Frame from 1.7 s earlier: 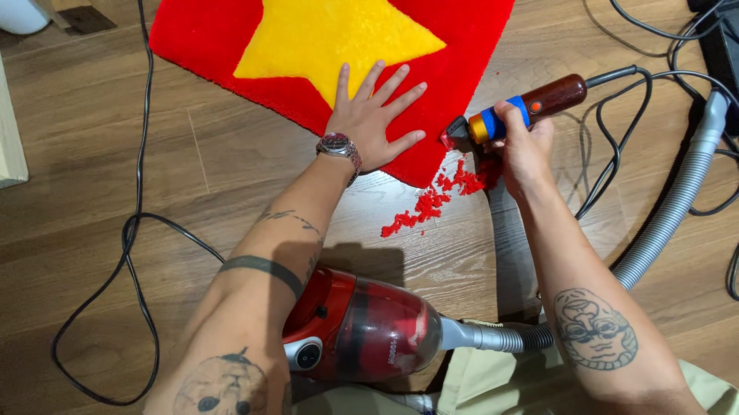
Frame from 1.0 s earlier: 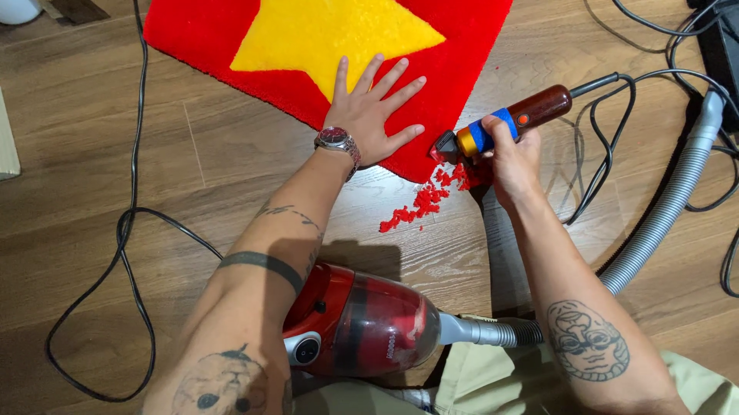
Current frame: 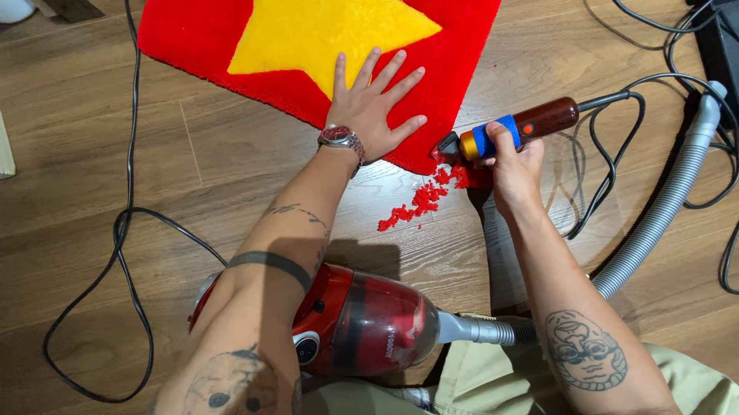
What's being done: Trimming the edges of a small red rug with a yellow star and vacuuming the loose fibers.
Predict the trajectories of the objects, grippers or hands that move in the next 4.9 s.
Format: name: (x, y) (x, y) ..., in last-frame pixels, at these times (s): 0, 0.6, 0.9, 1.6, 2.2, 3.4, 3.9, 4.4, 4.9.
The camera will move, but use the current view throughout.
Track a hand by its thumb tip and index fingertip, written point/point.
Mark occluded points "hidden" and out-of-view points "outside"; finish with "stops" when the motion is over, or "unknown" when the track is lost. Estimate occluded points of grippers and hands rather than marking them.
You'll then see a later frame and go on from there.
red rug with yellow star: (329, 46) (330, 46) (329, 46) (328, 46) (322, 47) (300, 44) (300, 43) (300, 43) (296, 49)
electric trimmer with blue grip: (507, 130) (499, 140) (515, 134) (503, 148) (506, 151) (529, 139) stops
left hand: (421, 120)/(417, 72) (423, 119)/(419, 72) (422, 118)/(419, 71) (424, 118)/(418, 70) (422, 114)/(417, 67) (430, 100)/(412, 57) stops
right hand: (497, 126)/(498, 130) (490, 136)/(496, 138) (506, 126)/(507, 132) (495, 141)/(504, 145) (498, 142)/(507, 142) (527, 128)/(526, 134) (529, 130)/(526, 134) (526, 133)/(527, 139) (530, 130)/(527, 138)

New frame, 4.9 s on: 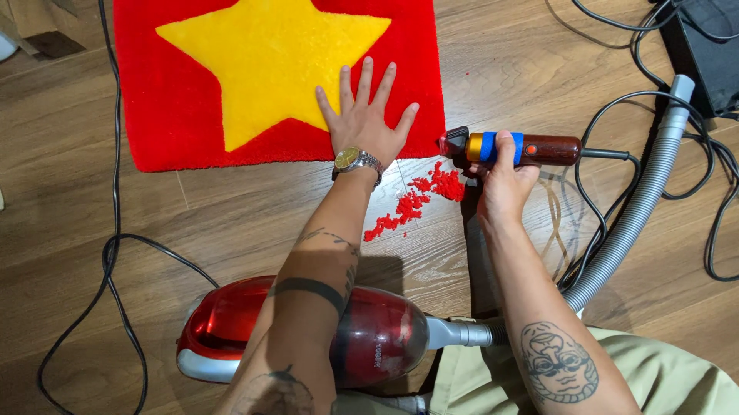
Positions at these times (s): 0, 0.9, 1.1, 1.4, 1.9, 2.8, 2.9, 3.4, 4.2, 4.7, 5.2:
electric trimmer with blue grip: (510, 148) (507, 158) (504, 159) (496, 161) (500, 162) (513, 157) (518, 153) (507, 151) (496, 153) (483, 152) (517, 144)
left hand: (413, 107)/(389, 68) (412, 104)/(388, 65) (412, 102)/(389, 65) (401, 98)/(388, 64) stops
right hand: (509, 135)/(507, 143) (504, 142)/(502, 155) (499, 144)/(497, 152) (489, 146)/(481, 152) (494, 147)/(490, 152) (510, 138)/(506, 152) (516, 133)/(519, 151) (501, 131)/(508, 150) (484, 133)/(491, 148) (472, 133)/(471, 154) (513, 126)/(517, 141)

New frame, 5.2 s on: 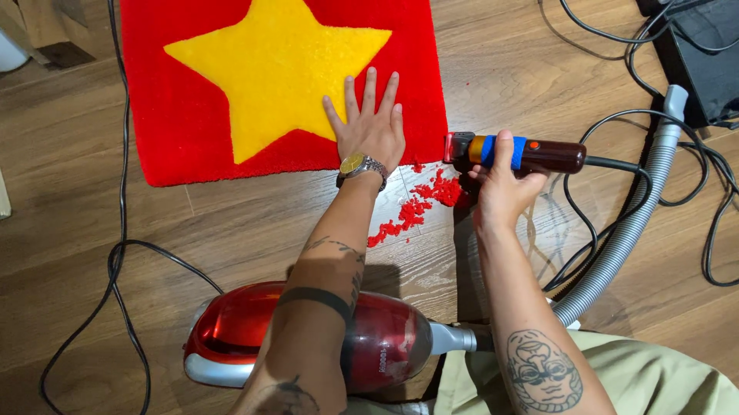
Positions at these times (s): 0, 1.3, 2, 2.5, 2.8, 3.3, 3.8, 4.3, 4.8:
electric trimmer with blue grip: (515, 152) (492, 145) (505, 144) (497, 139) (479, 136) (488, 138) (457, 146) (525, 162) (576, 182)
left hand: (398, 106)/(390, 76) (394, 104)/(388, 77) (393, 105)/(388, 78) (392, 106)/(387, 79) (392, 107)/(387, 79) (393, 106)/(388, 78) (392, 106)/(386, 78) (376, 78)/(386, 68) (343, 317)/(303, 315)
right hand: (510, 135)/(515, 149) (481, 128)/(496, 141) (494, 124)/(510, 134) (479, 123)/(499, 131) (460, 124)/(485, 126) (468, 126)/(490, 131) (439, 141)/(458, 140) (546, 130)/(530, 149) (546, 147)/(555, 154)

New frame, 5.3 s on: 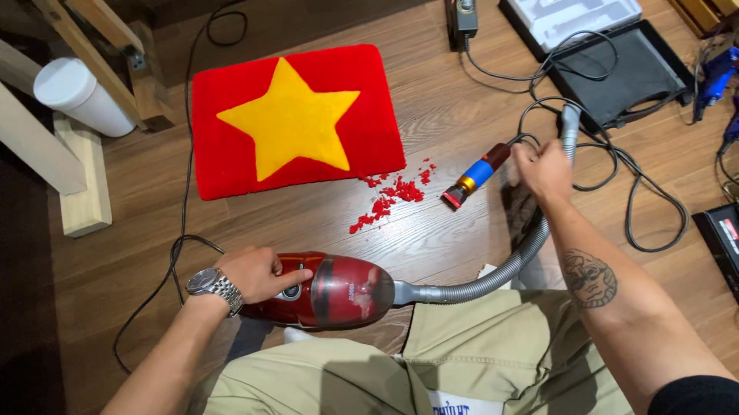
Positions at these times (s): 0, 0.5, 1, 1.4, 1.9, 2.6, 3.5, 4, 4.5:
red rug with yellow star: (293, 121) (293, 121) (293, 121) (293, 121) (293, 121) (285, 102) (289, 101) (294, 109) (291, 115)
red handheld vacuum cleaner: (312, 290) (313, 271) (311, 263) (309, 263) (317, 245) (303, 209) stops
gray vacuum hose with nozzle: (533, 244) (558, 255) (516, 270) (509, 271) (509, 270) (502, 258) (521, 268) (500, 273) (513, 257)
left hand: (303, 275)/(270, 296) (291, 263)/(271, 261) (302, 252)/(271, 247) (304, 246)/(273, 241) (308, 225)/(284, 218) (325, 191)/(343, 150) (333, 182)/(347, 138) (334, 169)/(339, 163) (365, 153)/(361, 132)
right hand: (516, 146)/(539, 156) (564, 173)/(581, 165) (420, 205)/(427, 201) (409, 189)/(421, 184) (412, 174)/(415, 166) (418, 161)/(422, 157) (426, 177)/(431, 173) (403, 183)/(400, 176) (426, 156)/(433, 148)

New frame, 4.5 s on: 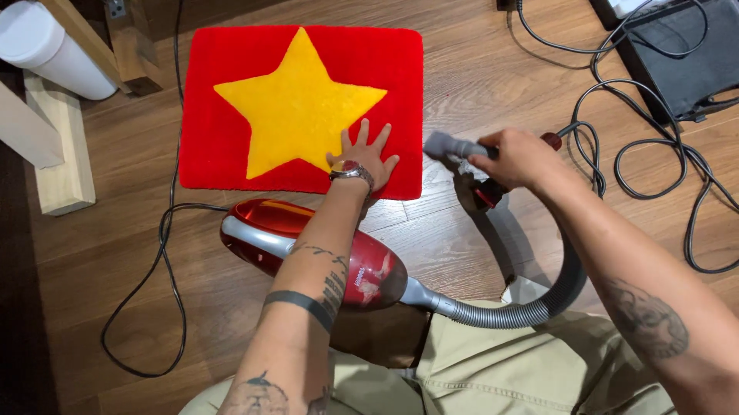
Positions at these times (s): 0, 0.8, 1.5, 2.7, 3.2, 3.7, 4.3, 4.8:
red rug with yellow star: (301, 110) (299, 103) (298, 103) (339, 81) (335, 78) (335, 73) (336, 70) (343, 75)
gray vacuum hose with nozzle: (570, 282) (575, 246) (571, 229) (555, 221) (564, 223) (575, 243) (598, 225) (656, 246)
left hand: (392, 155)/(386, 127) (390, 157)/(386, 129) (394, 158)/(373, 119) (373, 154)/(384, 135) (379, 168)/(383, 133) (391, 162)/(384, 131) (393, 172)/(380, 138) (404, 168)/(380, 132)
right hand: (471, 163)/(478, 150) (471, 149)/(471, 141) (471, 163)/(456, 147) (413, 212)/(404, 199) (422, 212)/(410, 198) (483, 154)/(473, 134) (538, 100)/(542, 86) (551, 148)/(553, 139)

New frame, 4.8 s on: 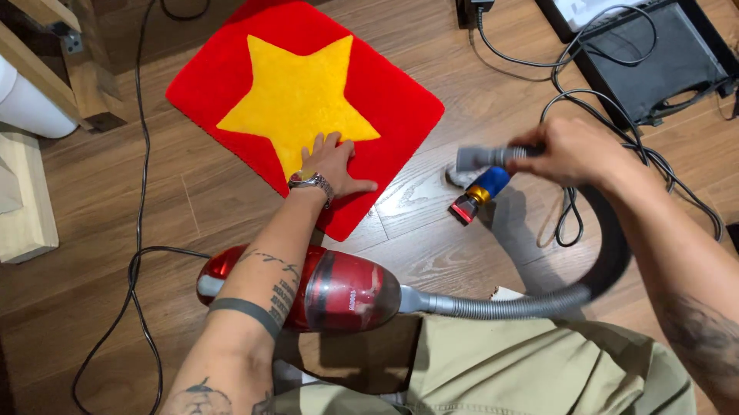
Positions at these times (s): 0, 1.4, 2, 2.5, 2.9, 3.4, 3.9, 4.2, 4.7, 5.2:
red rug with yellow star: (303, 110) (297, 144) stops
electric trimmer with blue grip: (488, 184) (466, 170) (445, 186) (435, 179) (436, 175) (448, 185) (443, 183) (438, 184) (426, 205) (426, 211)
gray vacuum hose with nozzle: (612, 256) (635, 333) (629, 355) (617, 352) (592, 351) (586, 353) (578, 351) (581, 348) (577, 342) (572, 314)
left hand: (375, 191)/(350, 156) (462, 167)/(449, 159) (441, 160)/(422, 167) (439, 153)/(414, 164) (459, 155)/(404, 153) (479, 163)/(420, 160) (469, 153)/(410, 156) (457, 158)/(406, 160) (439, 201)/(412, 182) (421, 171)/(412, 181)
right hand: (510, 167)/(512, 158) (551, 250)/(541, 226) (550, 263)/(545, 227) (545, 259)/(540, 222) (533, 237)/(539, 211) (528, 240)/(532, 213) (521, 242)/(520, 213) (525, 247)/(521, 219) (519, 245)/(513, 219) (538, 219)/(553, 183)

